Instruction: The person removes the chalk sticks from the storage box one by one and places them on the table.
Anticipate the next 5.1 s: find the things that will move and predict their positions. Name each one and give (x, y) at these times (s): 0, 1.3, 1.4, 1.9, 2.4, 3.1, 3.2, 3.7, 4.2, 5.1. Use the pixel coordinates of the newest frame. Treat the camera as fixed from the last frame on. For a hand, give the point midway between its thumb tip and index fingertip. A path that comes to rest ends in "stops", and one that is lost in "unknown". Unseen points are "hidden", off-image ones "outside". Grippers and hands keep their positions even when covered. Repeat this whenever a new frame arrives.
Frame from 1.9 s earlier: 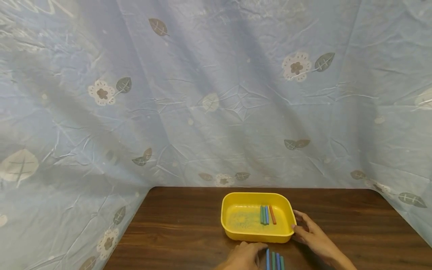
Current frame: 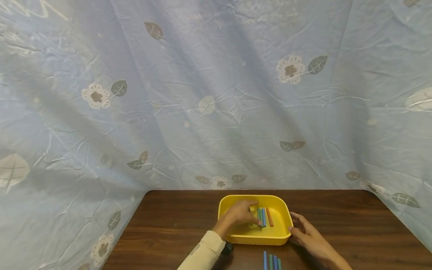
green chalk stick: (259, 215) (258, 217) (258, 217) (256, 212) (255, 219) (259, 242) (260, 247) (263, 259) stops
left hand: (259, 211) (258, 217) (258, 216) (255, 211) (255, 218) (258, 241) (260, 245) (261, 258) (259, 259) (260, 262)

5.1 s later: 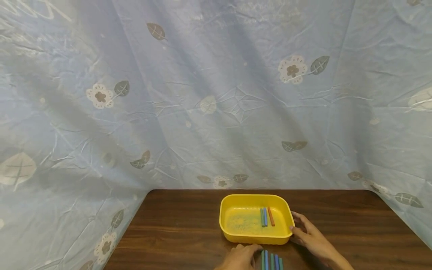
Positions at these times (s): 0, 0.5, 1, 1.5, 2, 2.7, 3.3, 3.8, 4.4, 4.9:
left hand: (261, 261) (262, 261) (269, 246) (267, 211) (265, 205) (264, 214) (263, 217) (262, 217) (262, 211) (262, 215)

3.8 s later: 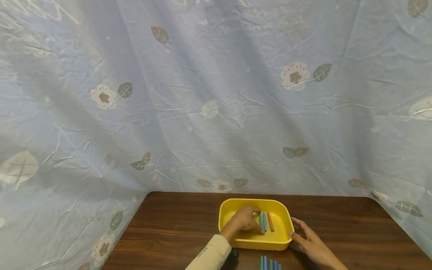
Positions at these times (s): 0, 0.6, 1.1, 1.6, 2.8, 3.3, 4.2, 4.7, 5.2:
green chalk stick: (261, 221) (261, 217) (262, 221) (258, 234) (259, 262) stops
left hand: (262, 221) (262, 216) (262, 220) (259, 232) (258, 261) (256, 263) (258, 264) (261, 261) (272, 238)

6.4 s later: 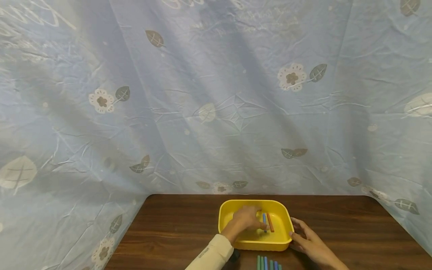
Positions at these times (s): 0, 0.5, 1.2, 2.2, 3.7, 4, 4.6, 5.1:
blue chalk stick: (265, 221) (265, 221) (264, 221) (255, 222) (254, 265) stops
left hand: (265, 217) (266, 221) (265, 221) (255, 221) (253, 262) stops

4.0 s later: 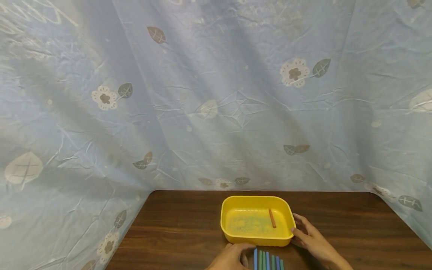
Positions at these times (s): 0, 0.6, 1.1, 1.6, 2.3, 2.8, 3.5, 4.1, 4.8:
left hand: (254, 258) (255, 259) (256, 260) (258, 256) (273, 225) (272, 213) (272, 214) (273, 221) (273, 218)

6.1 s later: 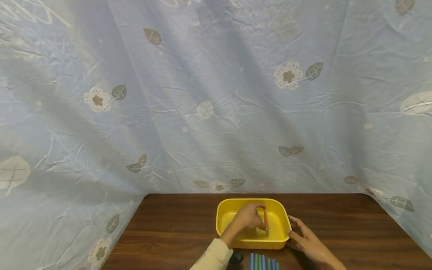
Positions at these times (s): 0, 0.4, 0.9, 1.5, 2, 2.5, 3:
orange chalk stick: (266, 218) (263, 218) (256, 229) (256, 258) (250, 265) stops
left hand: (265, 217) (263, 217) (257, 229) (254, 256) (249, 264) stops

